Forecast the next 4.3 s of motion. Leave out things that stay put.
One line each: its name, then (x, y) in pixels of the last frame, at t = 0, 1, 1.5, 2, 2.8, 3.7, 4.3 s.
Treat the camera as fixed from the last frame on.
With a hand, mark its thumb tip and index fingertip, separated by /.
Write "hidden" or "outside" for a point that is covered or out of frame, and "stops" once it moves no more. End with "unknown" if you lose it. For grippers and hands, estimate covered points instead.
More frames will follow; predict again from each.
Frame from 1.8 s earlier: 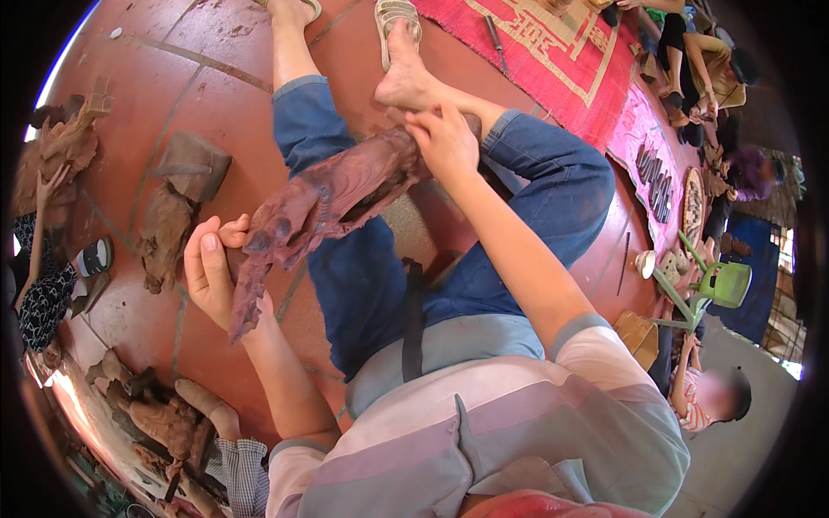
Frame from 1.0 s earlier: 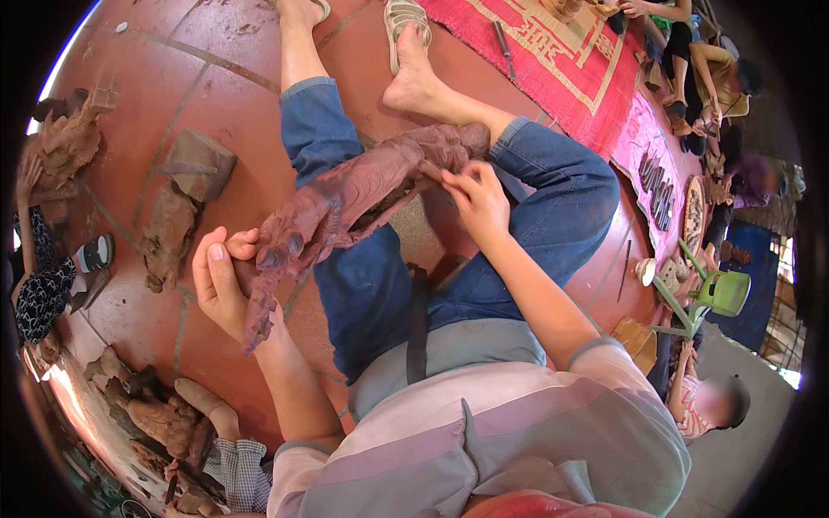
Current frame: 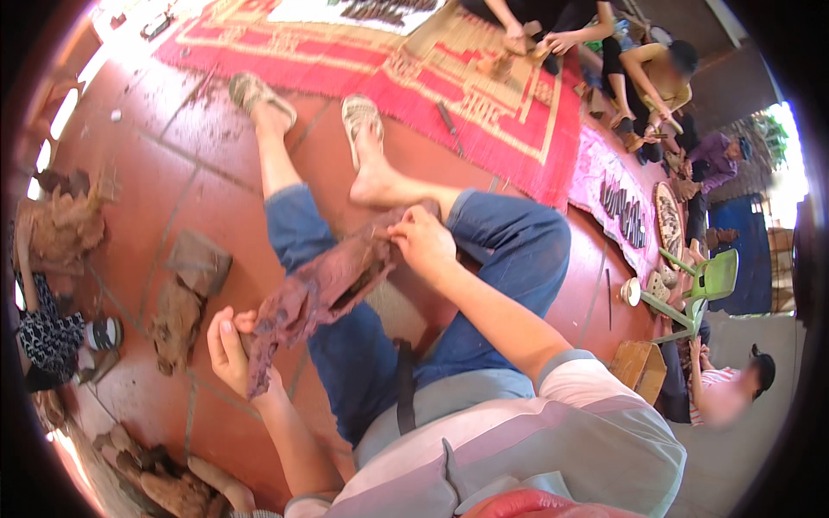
brown sandpaper stick: (383, 233) (379, 232) (375, 232) (387, 246) (365, 233) (361, 229) (367, 246)
left hand: (225, 323)/(230, 307) (234, 309)/(238, 296) (227, 304)/(229, 290) (214, 319)/(214, 300) (213, 331)/(213, 312) (214, 328)/(213, 310) (219, 333)/(219, 315)
right hand: (399, 238)/(399, 234) (392, 248)/(383, 233) (388, 249)/(378, 233) (400, 270)/(389, 253) (381, 253)/(370, 235) (386, 260)/(371, 230) (386, 263)/(378, 252)

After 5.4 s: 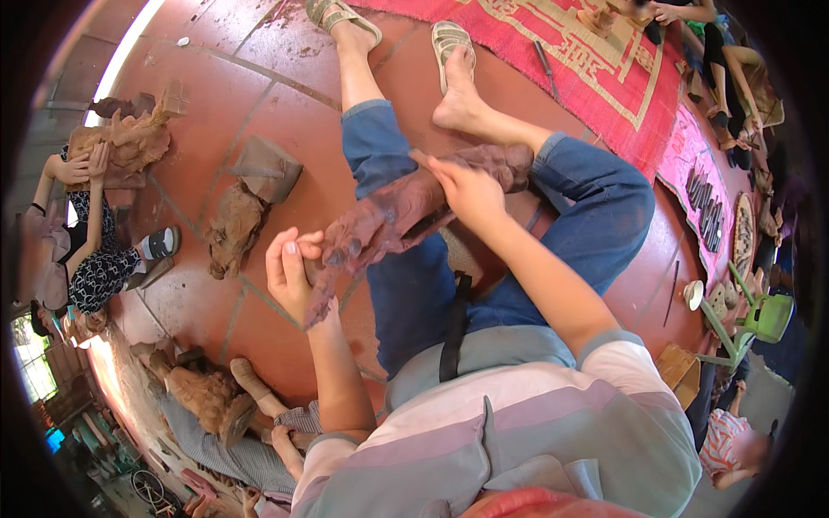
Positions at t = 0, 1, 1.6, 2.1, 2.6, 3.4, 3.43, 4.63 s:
reddish-brown carved wooden statue: (399, 211) (392, 181) (396, 177) (403, 180) (390, 188) (387, 203) (390, 203) (583, 204)
brown sandpaper stick: (424, 161) (503, 142) (463, 143) (477, 179) (454, 141) (420, 142) (422, 142) (535, 182)
left hand: (285, 243)/(288, 228) (268, 181)/(275, 166) (270, 173)/(278, 155) (260, 168)/(268, 148) (270, 177)/(277, 158) (268, 212)/(276, 190) (269, 213)/(277, 191) (562, 66)/(577, 92)
right hand: (444, 177)/(440, 168) (507, 159)/(506, 147) (489, 168)/(483, 156) (490, 184)/(484, 174) (474, 160)/(468, 149) (436, 161)/(435, 150) (439, 165)/(438, 154) (544, 195)/(539, 181)

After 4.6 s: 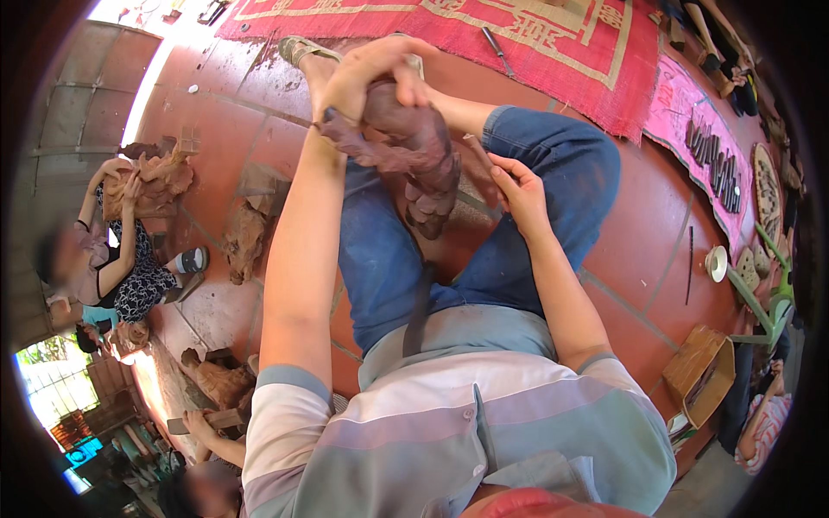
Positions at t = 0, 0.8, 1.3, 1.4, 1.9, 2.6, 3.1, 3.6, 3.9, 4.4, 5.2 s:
reddish-brown carved wooden statue: (412, 149) (397, 155) (397, 155) (397, 155) (397, 155) (397, 155) (383, 133) (391, 131) (392, 124) (390, 119) (401, 127)
brown sandpaper stick: (482, 159) (475, 153) (565, 161) (560, 156) (558, 169) (510, 132) (468, 118) (513, 150) (408, 133) (378, 129) (527, 124)
left hand: (396, 44)/(435, 58) (393, 267)/(389, 240) (396, 271)/(367, 238) (371, 256)/(341, 226) (356, 275)/(374, 267) (331, 199)/(277, 168) (340, 127)/(319, 91) (313, 94)/(343, 71) (310, 94)/(349, 70) (321, 88)/(359, 74) (306, 86)/(351, 64)
right hand: (492, 169)/(488, 158) (481, 168)/(476, 150) (574, 166)/(557, 147) (567, 163)/(552, 143) (562, 170)/(558, 152) (515, 130)/(508, 115) (471, 133)/(474, 116) (519, 160)/(520, 150) (422, 149)/(417, 133) (406, 145)/(402, 133) (514, 129)/(505, 114)

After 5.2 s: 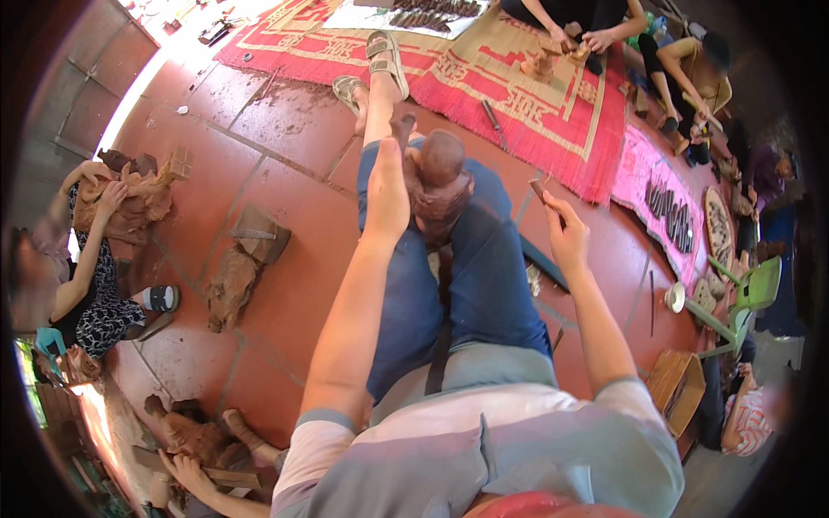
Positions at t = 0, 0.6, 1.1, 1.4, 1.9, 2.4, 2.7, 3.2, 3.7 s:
reddish-brown carved wooden statue: (438, 188) (435, 189) (424, 184) (420, 180) (419, 179) (433, 179) (436, 180) stops
brown sandpaper stick: (543, 196) (558, 136) (536, 138) (440, 212) (429, 197) (435, 191) (522, 181) stops
left hand: (373, 132)/(403, 120) (369, 136)/(407, 128) (354, 145)/(378, 123) (353, 150)/(373, 124) (358, 148)/(377, 122) (371, 143)/(414, 135) (377, 147)/(414, 141) (382, 139)/(420, 137) (380, 141)/(418, 139)
right hand: (532, 199)/(526, 186) (542, 157)/(535, 143) (537, 153)/(528, 143) (466, 207)/(446, 210) (459, 200)/(446, 197) (462, 198)/(459, 195) (510, 200)/(510, 189) (513, 197)/(514, 190) (510, 193)/(510, 186)

